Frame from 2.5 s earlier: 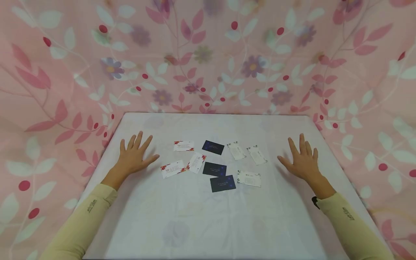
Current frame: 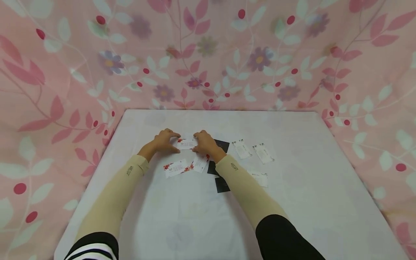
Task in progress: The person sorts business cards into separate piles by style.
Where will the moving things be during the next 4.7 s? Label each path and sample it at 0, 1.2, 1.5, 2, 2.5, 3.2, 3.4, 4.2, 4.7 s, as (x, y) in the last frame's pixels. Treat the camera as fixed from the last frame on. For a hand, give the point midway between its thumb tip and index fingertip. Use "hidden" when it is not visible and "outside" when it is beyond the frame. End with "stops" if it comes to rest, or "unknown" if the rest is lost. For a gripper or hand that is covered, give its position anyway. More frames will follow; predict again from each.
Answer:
white card with red flowers: (187, 144) (183, 144) (178, 142) (171, 142) stops
left hand: (178, 144) (176, 144) (170, 143) (164, 143) (164, 144) (164, 144) (163, 144) (164, 142) (161, 141)
right hand: (191, 143) (187, 146) (182, 144) (176, 144) (176, 144) (176, 144) (176, 144) (178, 142) (177, 147)

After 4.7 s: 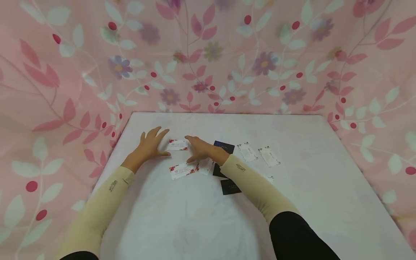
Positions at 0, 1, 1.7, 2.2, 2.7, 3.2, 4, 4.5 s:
white card with red flowers: (182, 170) (180, 169) (181, 170) (181, 169) (179, 168) (178, 166) (176, 157) (175, 143)
left hand: (167, 142) (173, 174) (173, 174) (173, 172) (173, 171) (171, 170) (169, 158) (169, 145)
right hand: (183, 149) (184, 169) (184, 169) (185, 169) (182, 168) (181, 168) (180, 157) (180, 145)

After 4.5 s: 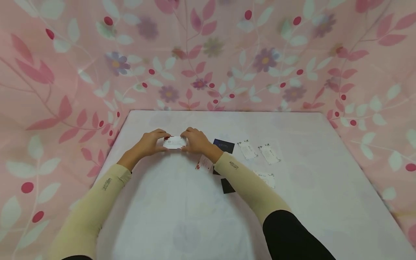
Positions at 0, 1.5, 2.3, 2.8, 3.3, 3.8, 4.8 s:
left hand: (168, 144) (170, 143) (169, 143) (169, 143) (170, 139) (164, 132) (190, 162)
right hand: (179, 144) (182, 143) (182, 143) (183, 142) (185, 138) (196, 131) (219, 147)

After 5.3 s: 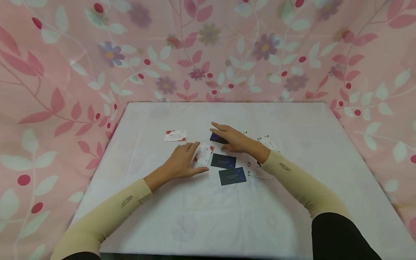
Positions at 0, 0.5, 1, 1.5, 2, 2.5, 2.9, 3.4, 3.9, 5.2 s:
white card with red flowers: (205, 154) (205, 153) (204, 153) (202, 153) (201, 153) (201, 153) (199, 153) (196, 149) (191, 152) (175, 137)
left hand: (202, 156) (202, 158) (198, 158) (196, 159) (195, 158) (195, 158) (194, 157) (188, 154) (183, 156) (167, 139)
right hand: (214, 140) (207, 145) (206, 150) (206, 151) (205, 151) (204, 152) (204, 152) (199, 148) (195, 153) (178, 138)

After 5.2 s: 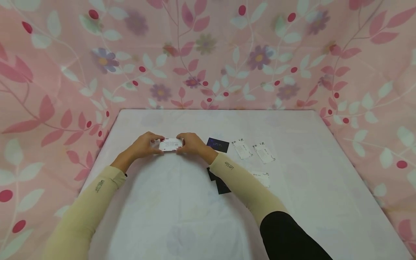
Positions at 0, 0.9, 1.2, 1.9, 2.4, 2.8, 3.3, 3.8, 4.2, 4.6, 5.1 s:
left hand: (162, 146) (161, 144) (161, 144) (161, 144) (161, 144) (161, 143) (160, 144) (160, 140) (161, 136) (166, 145) (174, 149)
right hand: (174, 146) (174, 144) (174, 144) (176, 144) (176, 144) (176, 144) (176, 144) (176, 141) (176, 148) (193, 150) unknown

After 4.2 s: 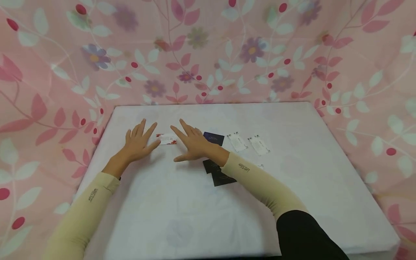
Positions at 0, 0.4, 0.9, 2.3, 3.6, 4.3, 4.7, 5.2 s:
dark navy business card: (214, 139) (214, 139) (214, 139) (214, 139) (212, 140) (208, 137) (201, 138) (199, 138)
left hand: (156, 132) (161, 141) (170, 145) (203, 132) (209, 141) (203, 138) (196, 139) (194, 140)
right hand: (171, 143) (188, 145) unknown

